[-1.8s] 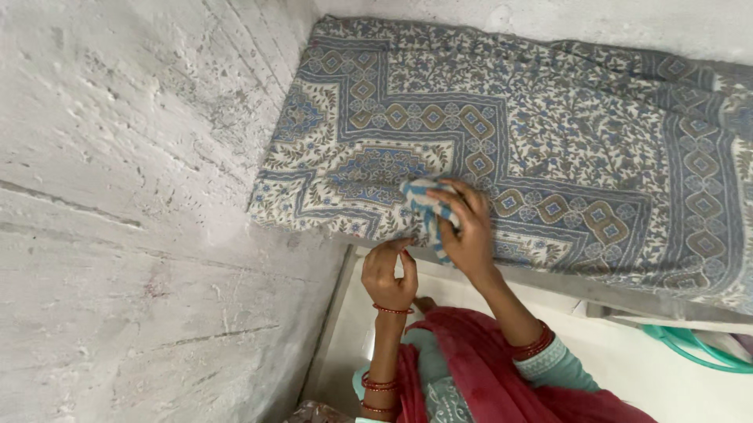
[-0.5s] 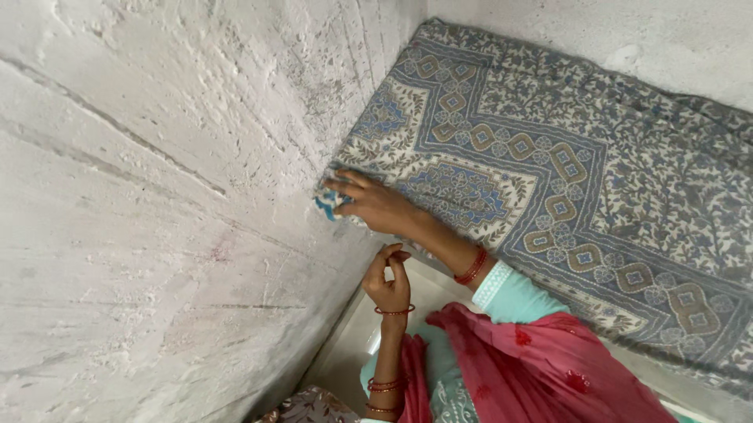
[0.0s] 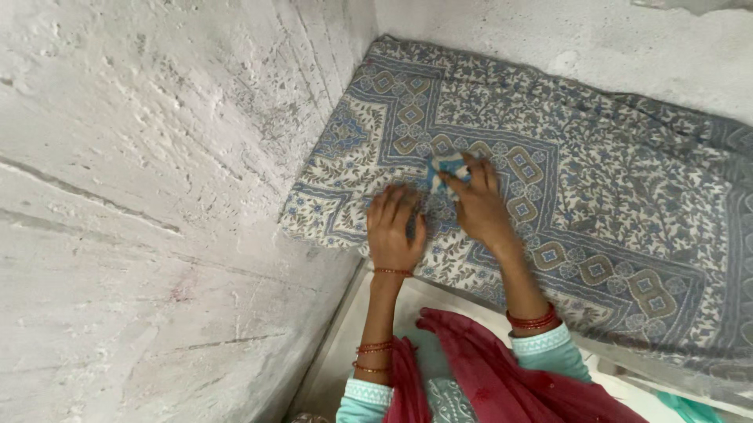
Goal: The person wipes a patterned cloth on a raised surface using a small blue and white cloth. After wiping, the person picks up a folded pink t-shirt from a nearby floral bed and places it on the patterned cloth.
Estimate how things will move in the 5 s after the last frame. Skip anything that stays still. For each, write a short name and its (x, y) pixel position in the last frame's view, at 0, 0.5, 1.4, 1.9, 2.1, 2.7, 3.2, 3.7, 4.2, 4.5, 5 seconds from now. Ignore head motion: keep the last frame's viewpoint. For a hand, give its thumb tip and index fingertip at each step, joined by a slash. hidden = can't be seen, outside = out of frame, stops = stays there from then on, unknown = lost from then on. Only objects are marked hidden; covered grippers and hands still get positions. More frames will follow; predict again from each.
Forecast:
small blue and white striped cloth: (448, 173) (446, 126) (344, 120) (328, 193) (362, 170) (473, 182) (560, 252) (611, 290) (634, 295) (639, 296) (645, 233)
left hand: (418, 214)/(415, 192) (424, 195)/(416, 173) (429, 193)/(419, 176) (433, 201)/(414, 173) (428, 199)/(415, 189) (427, 205)/(414, 179) (446, 215)/(417, 180) (444, 213)/(419, 180) (502, 244)/(484, 220) (609, 309)/(604, 284) (642, 287)/(631, 269)
right hand: (459, 200)/(442, 174) (442, 147)/(435, 111) (365, 139)/(336, 138) (353, 195)/(326, 200) (384, 175)/(359, 172) (485, 205)/(468, 179) (569, 279)/(549, 252) (623, 310)/(605, 283) (630, 313)/(614, 291) (653, 312)/(654, 289) (635, 251)/(626, 233)

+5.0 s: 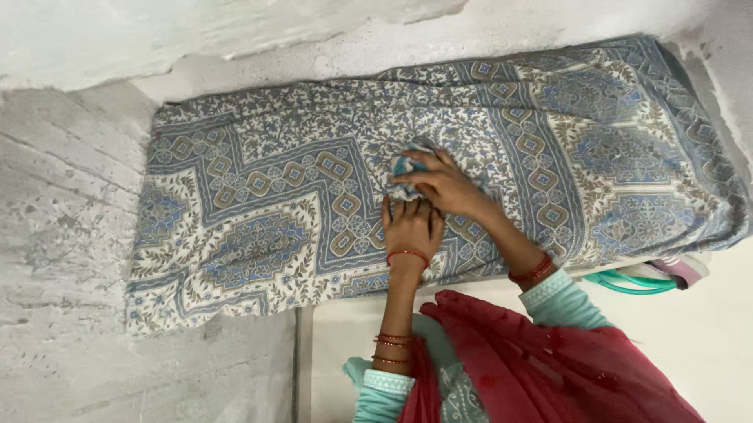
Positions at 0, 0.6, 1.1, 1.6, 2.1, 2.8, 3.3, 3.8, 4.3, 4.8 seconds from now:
small blue and white striped cloth: (411, 172) (484, 127) (486, 178) (546, 193) (639, 202) (537, 115) (678, 155) (668, 206) (586, 197) (492, 174)
left hand: (434, 213)/(427, 202) (431, 210)/(429, 192) (450, 216)/(440, 195) (468, 218)/(459, 199) (543, 210)/(545, 186) (545, 204)/(552, 183) (545, 202)/(550, 183) (544, 202)/(547, 183) (497, 233)/(501, 216) (393, 221)/(389, 202)
right hand: (414, 188)/(397, 179) (480, 148)/(470, 133) (497, 198)/(479, 180) (547, 209)/(533, 192) (630, 208)/(629, 192) (551, 138)/(530, 113) (680, 186)/(682, 154) (658, 230)/(654, 198) (588, 216)/(573, 189) (493, 194)/(491, 169)

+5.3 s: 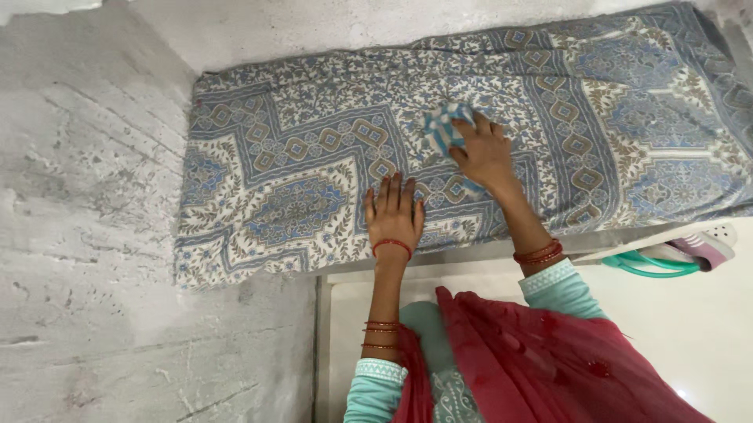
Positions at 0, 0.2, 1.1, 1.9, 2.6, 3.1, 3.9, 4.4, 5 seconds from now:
small blue and white striped cloth: (448, 128) (423, 137) (388, 134) (285, 111) (184, 139) (210, 255) (347, 167) (338, 189) (397, 131)
left hand: (418, 199)/(409, 178) (416, 202)/(407, 181) (406, 208)/(395, 184) (324, 203)/(314, 187) (319, 201)/(309, 189) (334, 206)/(325, 200) (320, 205)/(315, 197) (326, 204)/(315, 192) (334, 208)/(319, 195)
right hand: (456, 150)/(455, 121) (435, 160)/(415, 145) (385, 164)/(384, 133) (308, 128)/(284, 105) (209, 153)/(180, 144) (253, 238)/(236, 255) (362, 158)/(355, 158) (358, 190)/(334, 184) (410, 139)/(393, 137)

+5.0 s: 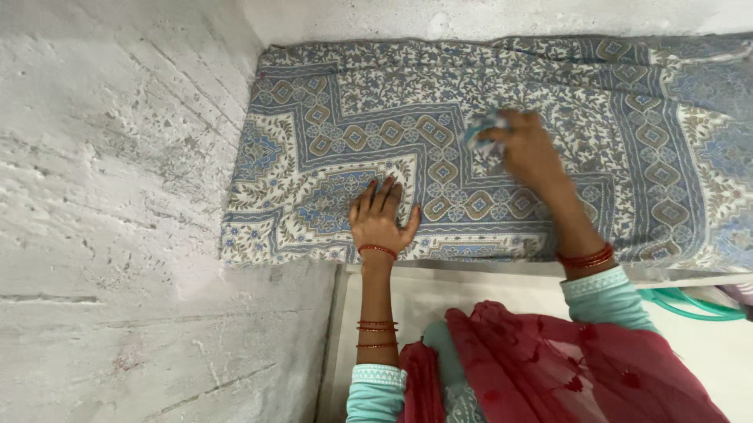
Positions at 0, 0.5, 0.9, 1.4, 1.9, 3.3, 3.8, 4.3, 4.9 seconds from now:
small blue and white striped cloth: (485, 132) (643, 158) (611, 197) (605, 164) outside outside outside (647, 121) (495, 139)
left hand: (413, 204)/(397, 188) (408, 196)/(397, 183) (588, 220)/(590, 194) (602, 216)/(601, 191) (601, 213)/(607, 190) (634, 216)/(639, 192) (645, 223)/(658, 200) (584, 227)/(583, 213) (489, 245)/(456, 220)
right hand: (496, 142)/(479, 137) (640, 172)/(635, 153) (622, 221)/(596, 205) (605, 180)/(587, 170) outside outside/(752, 213) outside (652, 152)/(644, 123) (499, 185)/(480, 167)

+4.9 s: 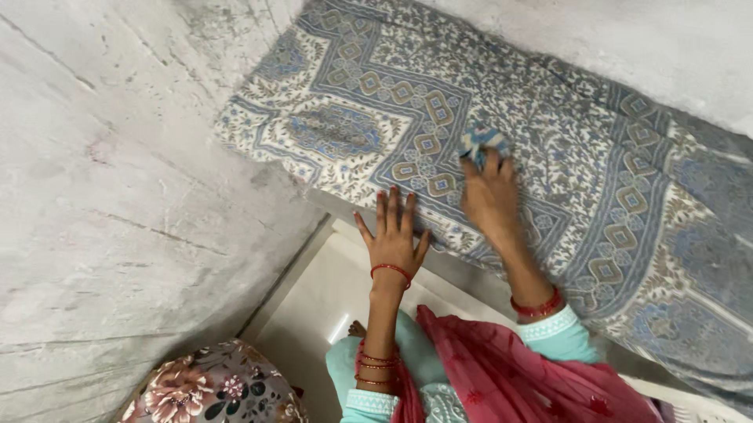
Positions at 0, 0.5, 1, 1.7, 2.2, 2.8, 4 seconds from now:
small blue and white striped cloth: (482, 142) (379, 134) (317, 104) (233, 122) (381, 69) (397, 133) (533, 179)
left hand: (429, 231)/(412, 192) (371, 209)/(358, 170) (363, 215)/(360, 170) (361, 204)/(366, 173) (366, 209)/(365, 168) (360, 212)/(356, 167) (485, 207)/(476, 171)
right hand: (466, 185)/(458, 161) (381, 154)/(371, 145) (325, 127)/(311, 104) (273, 128)/(248, 126) (411, 90)/(389, 76) (409, 170)/(389, 155) (539, 217)/(528, 193)

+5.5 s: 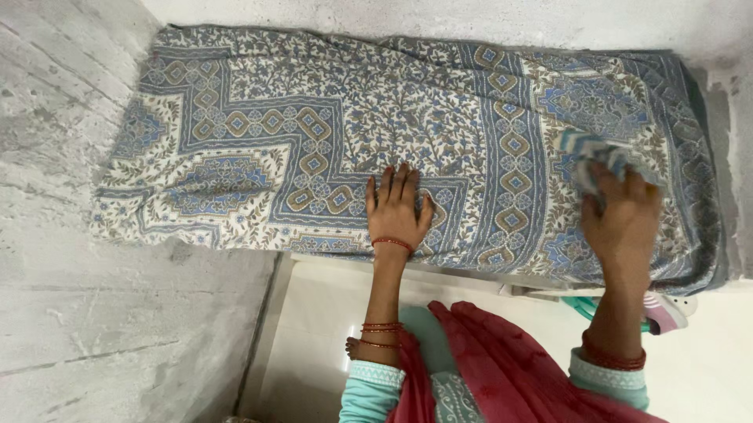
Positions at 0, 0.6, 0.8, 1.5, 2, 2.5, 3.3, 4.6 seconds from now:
small blue and white striped cloth: (594, 160) (609, 202) (586, 197) (388, 148) (366, 113) (244, 138) (222, 141) (205, 144)
left hand: (424, 194)/(412, 172) (427, 198)/(416, 174) (426, 198)/(415, 173) (426, 202)/(402, 172) (284, 190)/(266, 167) (291, 197)/(262, 169) (281, 191)/(262, 180) (275, 189)/(254, 168)
right hand: (593, 195)/(596, 169) (607, 242)/(617, 217) (581, 228)/(593, 195) (404, 170)/(391, 151) (366, 157)/(363, 129) (266, 165)/(248, 149) (245, 154)/(219, 143) (251, 162)/(220, 152)

